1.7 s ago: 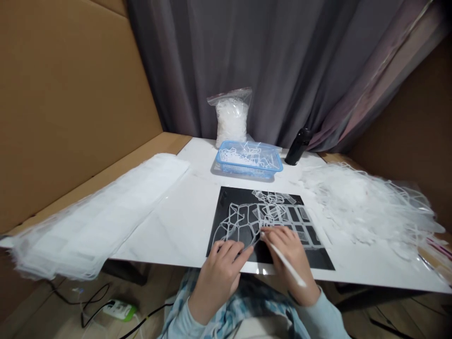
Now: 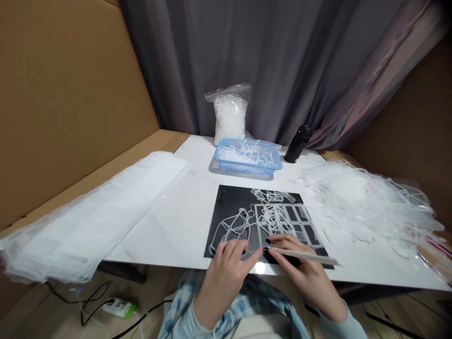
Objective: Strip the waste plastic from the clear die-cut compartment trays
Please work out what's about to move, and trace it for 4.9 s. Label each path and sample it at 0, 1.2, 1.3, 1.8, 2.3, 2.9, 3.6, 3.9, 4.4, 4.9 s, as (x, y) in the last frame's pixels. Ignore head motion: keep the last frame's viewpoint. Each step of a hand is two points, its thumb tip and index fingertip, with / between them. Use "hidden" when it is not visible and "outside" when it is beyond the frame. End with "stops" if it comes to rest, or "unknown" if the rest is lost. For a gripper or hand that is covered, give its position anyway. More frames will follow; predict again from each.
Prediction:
white pen-style craft knife: (301, 255) (360, 244) (344, 238) (320, 233) (288, 229) (287, 229) (301, 231) (345, 228) (342, 227) (318, 261)
left hand: (246, 257)/(262, 249) (233, 264)/(260, 250) (235, 265)/(259, 251) (262, 265)/(261, 246) (266, 259)/(262, 231) (266, 259)/(263, 234) (265, 257)/(264, 235) (265, 258)/(264, 235) (261, 254)/(261, 242) (236, 232)/(238, 231)
right hand: (274, 250)/(270, 257) (324, 222)/(322, 217) (310, 226)/(307, 221) (287, 228)/(283, 229) (266, 229)/(262, 227) (266, 228)/(262, 228) (282, 217)/(277, 218) (321, 210)/(316, 209) (310, 218)/(304, 216) (284, 254)/(278, 262)

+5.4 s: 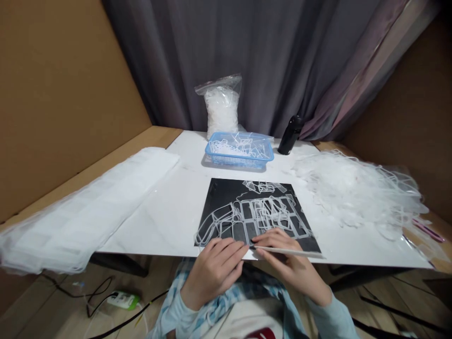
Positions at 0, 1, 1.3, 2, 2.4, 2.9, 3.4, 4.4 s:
white pen-style craft knife: (285, 250) (281, 284) (314, 251) (295, 225) (275, 224) (265, 244) (313, 215) (288, 228)
left hand: (240, 258)/(250, 249) (235, 253)/(249, 249) (234, 254)/(249, 250) (251, 248)/(250, 224) (249, 245)/(249, 225) (248, 244)/(249, 227) (248, 244)/(249, 228) (239, 239)/(253, 227)
right hand: (260, 250)/(255, 253) (260, 254)/(250, 251) (288, 228)/(283, 222) (267, 219)/(263, 220) (252, 223)/(247, 222) (249, 228)/(244, 228) (293, 201)/(287, 198) (264, 226)/(258, 226)

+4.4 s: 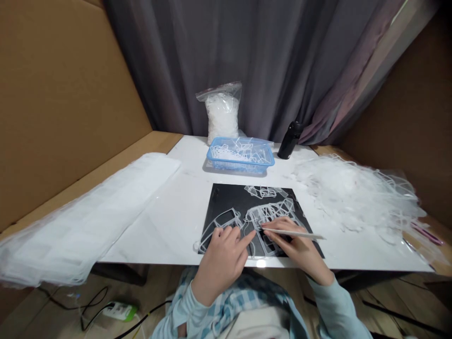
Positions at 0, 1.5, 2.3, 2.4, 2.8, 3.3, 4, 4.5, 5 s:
white pen-style craft knife: (292, 234) (308, 220) (327, 234) (318, 238) (323, 250) (351, 248) (316, 267) (313, 273) (302, 298)
left hand: (244, 246)/(257, 232) (246, 242)/(257, 232) (242, 246)/(249, 221) (247, 240)/(245, 215) (261, 247)/(249, 216) (240, 234)/(237, 223) (260, 276)/(270, 263) (254, 267)/(267, 258) (258, 264)/(267, 257)
right hand: (268, 232)/(262, 232) (290, 204)/(285, 201) (290, 223)/(284, 225) (285, 232)/(278, 235) (290, 241)/(284, 246) (331, 229)/(325, 230) (282, 263)/(276, 264) (280, 264)/(273, 263) (277, 260)/(270, 261)

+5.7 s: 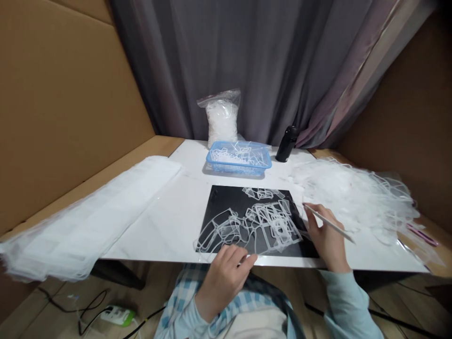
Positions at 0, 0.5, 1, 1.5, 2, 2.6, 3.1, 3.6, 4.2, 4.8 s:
white pen-style craft knife: (329, 223) (315, 243) (291, 257) (281, 278) (314, 224) (305, 233) (282, 234) (275, 250) (331, 230) (310, 238)
left hand: (247, 261)/(257, 257) (247, 253)/(251, 244) (247, 260)/(255, 252) (244, 257)/(254, 251) (241, 257)/(253, 251) (250, 243)/(255, 230) (251, 243)/(255, 227) (251, 242)/(254, 229) (249, 242)/(255, 230) (245, 244)/(251, 236)
right hand: (306, 210)/(302, 208) (280, 233)/(278, 239) (263, 251)/(259, 255) (263, 248)/(255, 251) (297, 212)/(294, 211) (276, 224)/(274, 229) (258, 229)/(256, 229) (257, 229)/(254, 232) (309, 206)/(305, 201) (280, 225)/(279, 227)

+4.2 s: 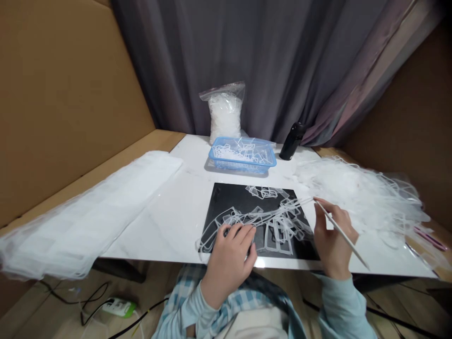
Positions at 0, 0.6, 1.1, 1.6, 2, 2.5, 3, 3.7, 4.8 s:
white pen-style craft knife: (341, 234) (319, 241) (299, 244) (290, 248) (290, 252) (299, 248) (344, 244) (314, 263) (300, 264)
translucent die-cut plastic lattice sheet: (252, 227) (250, 229) (250, 232) (250, 232) (249, 233) (248, 232) (248, 237) (248, 233) (247, 228)
left hand: (254, 243)/(260, 231) (249, 245)/(256, 237) (248, 241)/(256, 240) (249, 243)/(256, 243) (249, 243)/(255, 244) (248, 242)/(252, 250) (248, 243)/(253, 250) (243, 234)/(251, 228) (253, 264)/(260, 253)
right hand: (318, 208)/(313, 202) (287, 227)/(285, 229) (277, 230)/(273, 232) (263, 241)/(261, 246) (263, 242)/(260, 247) (283, 226)/(276, 228) (317, 217)/(314, 211) (280, 249)/(276, 251) (269, 252)/(265, 254)

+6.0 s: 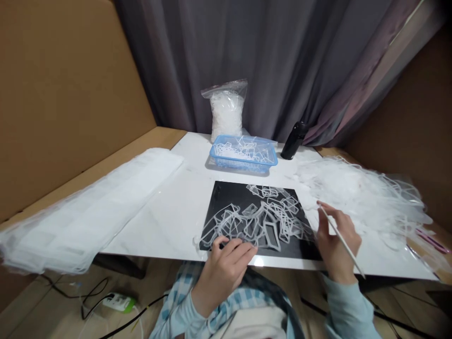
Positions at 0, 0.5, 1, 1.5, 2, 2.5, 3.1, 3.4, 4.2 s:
white pen-style craft knife: (341, 239) (319, 262) (315, 266) (325, 253) (380, 259) (338, 266) (337, 262) (338, 270) (359, 268)
left hand: (249, 256)/(259, 249) (260, 258)/(269, 250) (257, 257)/(271, 250) (254, 258)/(271, 251) (252, 258)/(271, 250) (258, 262)/(258, 242) (250, 250)/(246, 255) (253, 250)/(248, 246) (268, 256)/(274, 245)
right hand: (321, 213)/(319, 209) (283, 250)/(280, 252) (283, 252)/(279, 256) (301, 225)/(296, 223) (349, 221)/(347, 223) (301, 239)/(297, 241) (304, 238)/(300, 237) (297, 249)/(294, 251) (315, 237)/(310, 236)

